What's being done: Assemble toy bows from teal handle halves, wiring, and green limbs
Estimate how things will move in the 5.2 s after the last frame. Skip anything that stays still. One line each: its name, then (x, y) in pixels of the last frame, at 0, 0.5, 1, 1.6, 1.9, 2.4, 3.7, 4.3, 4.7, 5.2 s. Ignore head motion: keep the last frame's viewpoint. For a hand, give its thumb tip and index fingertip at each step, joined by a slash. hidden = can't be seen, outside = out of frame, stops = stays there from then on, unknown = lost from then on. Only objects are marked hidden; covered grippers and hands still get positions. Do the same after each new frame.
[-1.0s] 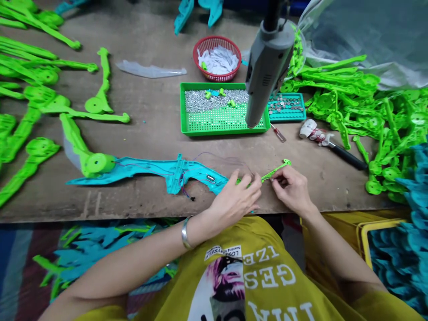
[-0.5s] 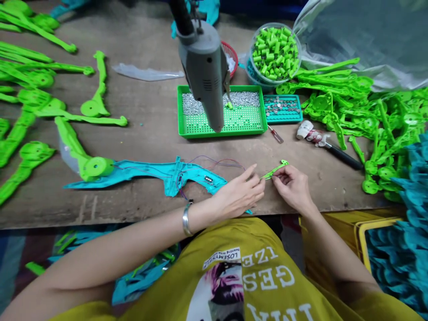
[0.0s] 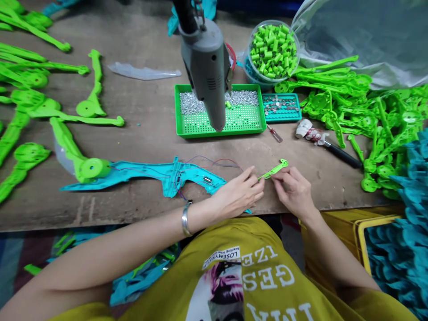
right hand: (276, 179)/(270, 179) (278, 174)/(275, 174) (277, 172)/(277, 173) (279, 177)/(274, 177) (280, 180)/(274, 174) stops

